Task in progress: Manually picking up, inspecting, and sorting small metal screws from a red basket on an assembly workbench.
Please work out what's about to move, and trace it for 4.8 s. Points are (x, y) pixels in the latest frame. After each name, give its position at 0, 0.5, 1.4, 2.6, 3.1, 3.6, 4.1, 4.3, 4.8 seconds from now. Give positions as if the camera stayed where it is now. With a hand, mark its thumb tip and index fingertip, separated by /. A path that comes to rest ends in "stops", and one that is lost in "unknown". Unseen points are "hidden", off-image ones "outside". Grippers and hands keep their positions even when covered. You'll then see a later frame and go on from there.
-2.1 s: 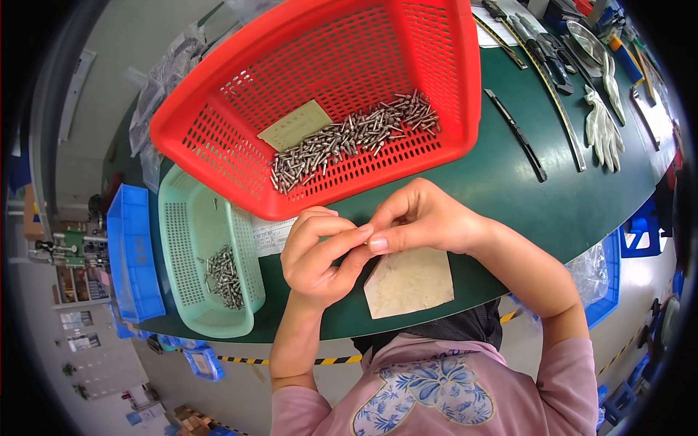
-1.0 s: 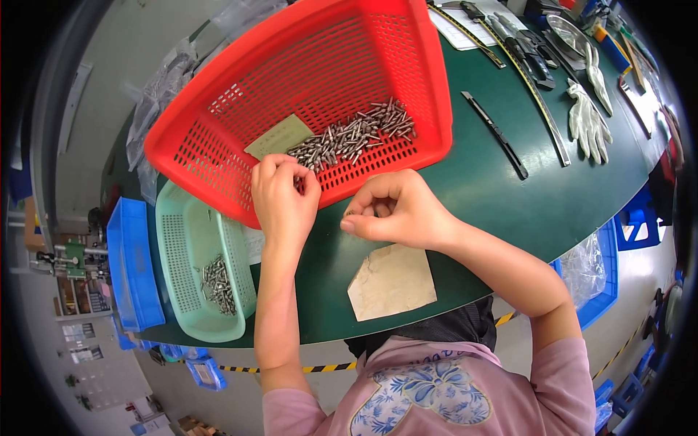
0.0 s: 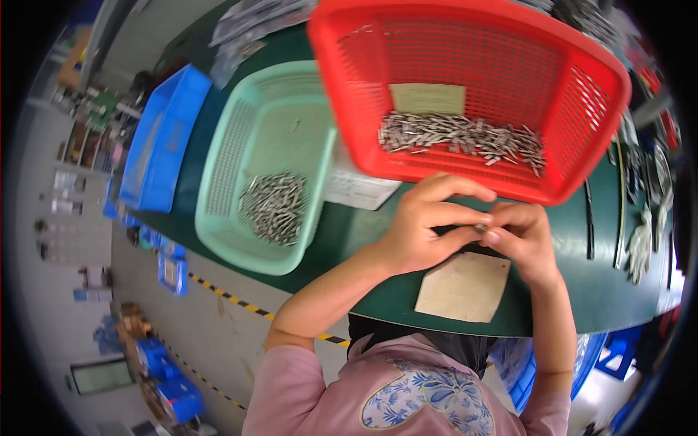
small bunch of metal screws: (481, 228) (492, 236) (467, 242) (460, 228) (460, 229) (466, 243) (468, 257) (471, 251) (472, 245)
left hand: (474, 234)/(486, 221) (483, 243)/(494, 232) (456, 242)/(482, 226) (463, 240)/(469, 227) (466, 240)/(471, 227) (461, 243)/(475, 228) (454, 243)/(484, 228) (454, 233)/(476, 206) (453, 237)/(472, 242)
right hand: (482, 234)/(478, 232) (496, 247)/(478, 241) (475, 249)/(460, 237) (471, 241)/(457, 251) (471, 243)/(457, 245) (474, 254)/(461, 242) (459, 269)/(460, 239) (460, 267)/(468, 234) (463, 251)/(477, 220)

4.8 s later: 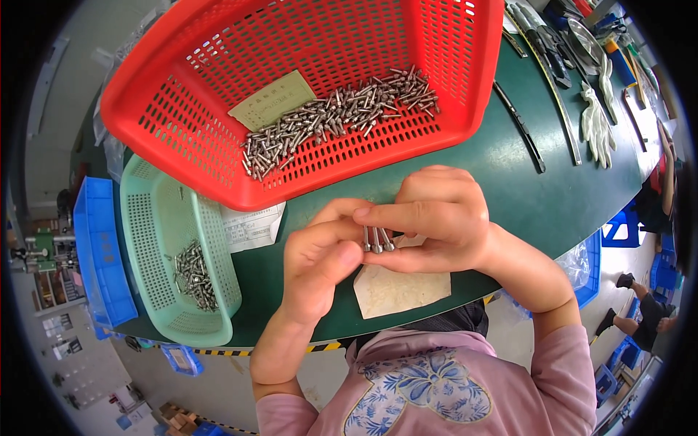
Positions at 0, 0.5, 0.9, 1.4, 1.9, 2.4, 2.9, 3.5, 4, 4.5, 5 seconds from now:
small bunch of metal screws: (377, 241) (373, 240) (373, 239) (373, 241) (374, 247) (376, 248) (177, 268) hidden hidden hidden hidden
small bunch of metal screws: hidden hidden hidden hidden hidden hidden hidden hidden (309, 138) (277, 163) (288, 171)
left hand: (347, 247)/(380, 235) (373, 255)/(388, 248) (374, 252)/(389, 239) (377, 251)/(389, 233) (368, 245)/(377, 221) (357, 232)/(364, 223) (185, 269)/(171, 256) (311, 157)/(304, 144) (313, 137)/(308, 131) (280, 163)/(275, 163) (291, 175)/(278, 175)
right hand: (374, 249)/(366, 215) (373, 246)/(362, 214) (371, 248)/(361, 210) (369, 246)/(361, 202) (370, 239)/(359, 191) (384, 234)/(399, 226) (375, 220)/(383, 215) (381, 212)/(415, 213) (380, 226)/(410, 220) (388, 172)/(387, 164) (325, 135)/(331, 132)

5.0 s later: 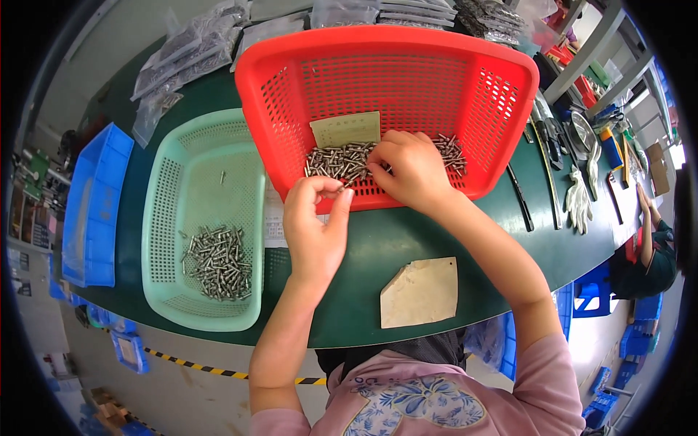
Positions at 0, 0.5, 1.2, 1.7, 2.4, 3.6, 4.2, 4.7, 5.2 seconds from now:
small bunch of metal screws: (346, 186) (394, 221) (407, 205) (404, 205) (397, 223) (397, 231) (402, 236) (420, 245) (419, 248)
left hand: (347, 191)/(336, 187) (380, 219)/(389, 208) (365, 182)/(354, 169) (336, 166)/(336, 167) (392, 226)/(391, 220) (383, 221)/(398, 226) (388, 215)/(413, 230) (367, 224)/(388, 240) (377, 232)/(397, 241)
right hand: (377, 168)/(381, 168) (411, 224)/(412, 219) (417, 213)/(430, 210) (413, 211)/(427, 211) (402, 217)/(404, 222) (398, 243)/(398, 214) (395, 247)/(399, 215) (404, 257)/(413, 225) (402, 267)/(410, 225)

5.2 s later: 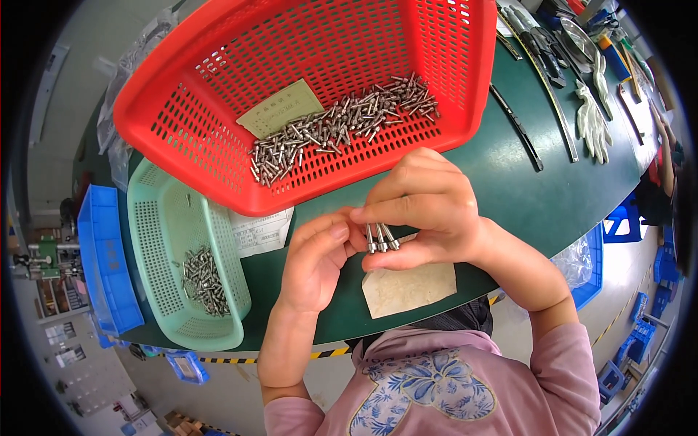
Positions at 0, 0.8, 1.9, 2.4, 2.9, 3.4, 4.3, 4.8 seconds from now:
small bunch of metal screws: (381, 239) (376, 269) (345, 233) (368, 245) (374, 252) (371, 252) (366, 240) hidden
left hand: (337, 223)/(365, 224) (379, 257)/(376, 242) (363, 243)/(360, 219) (361, 241)/(362, 220) (345, 229)/(324, 191) (368, 266)/(382, 258) (349, 227)/(356, 217) (253, 142)/(253, 123)
right hand: (366, 264)/(362, 214) (365, 289)/(355, 254) (365, 271)/(360, 237) (364, 271)/(354, 242) (367, 264)/(359, 231) (361, 254)/(355, 226) (373, 211)/(374, 194) (316, 149)/(334, 138)

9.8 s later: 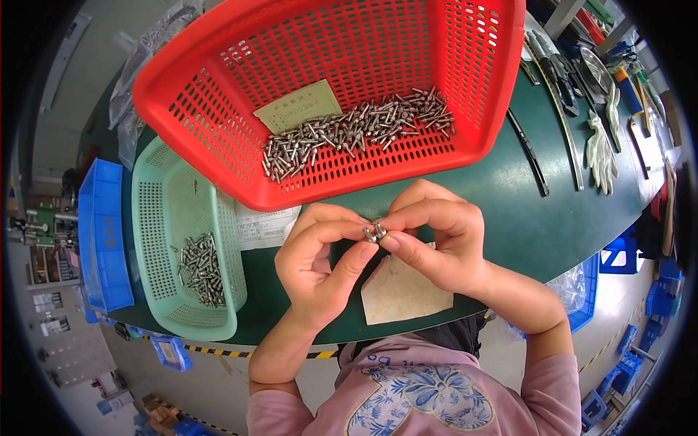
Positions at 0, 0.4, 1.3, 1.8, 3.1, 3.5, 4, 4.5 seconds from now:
pair of metal screws: (374, 232) (374, 236) (373, 236) (370, 239) (370, 246) (350, 238) hidden hidden
left hand: (374, 247)/(364, 232) (373, 249)/(363, 234) (377, 255)/(364, 239) (375, 259)/(367, 233) (374, 256)/(371, 242) (355, 248)/(352, 233) (205, 256)/(177, 246) (303, 155)/(287, 150)
right hand: (384, 239)/(379, 227) (385, 243)/(379, 229) (384, 250)/(382, 233) (382, 254)/(382, 244) (402, 245)/(406, 256) (393, 217)/(388, 220) (395, 213)/(384, 203) (400, 189)/(400, 184)

